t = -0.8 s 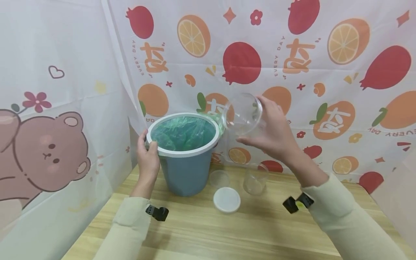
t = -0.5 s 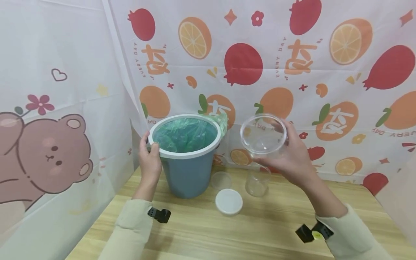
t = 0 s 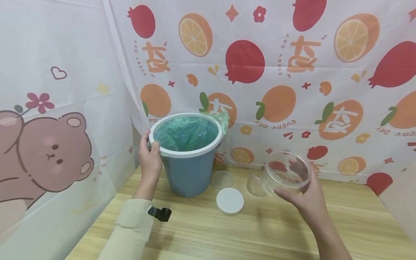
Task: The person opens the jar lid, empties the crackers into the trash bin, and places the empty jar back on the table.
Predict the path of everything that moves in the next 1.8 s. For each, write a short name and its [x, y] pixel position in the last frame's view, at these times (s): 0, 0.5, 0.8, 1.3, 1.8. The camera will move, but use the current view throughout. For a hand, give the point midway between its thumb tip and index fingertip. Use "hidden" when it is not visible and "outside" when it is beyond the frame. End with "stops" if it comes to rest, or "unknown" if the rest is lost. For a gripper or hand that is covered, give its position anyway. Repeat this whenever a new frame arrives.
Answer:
large clear plastic jar: [283, 176] [278, 186] [274, 193] [267, 202] [266, 204]
right hand: [274, 173] [269, 186] [266, 191] [260, 198] [258, 200]

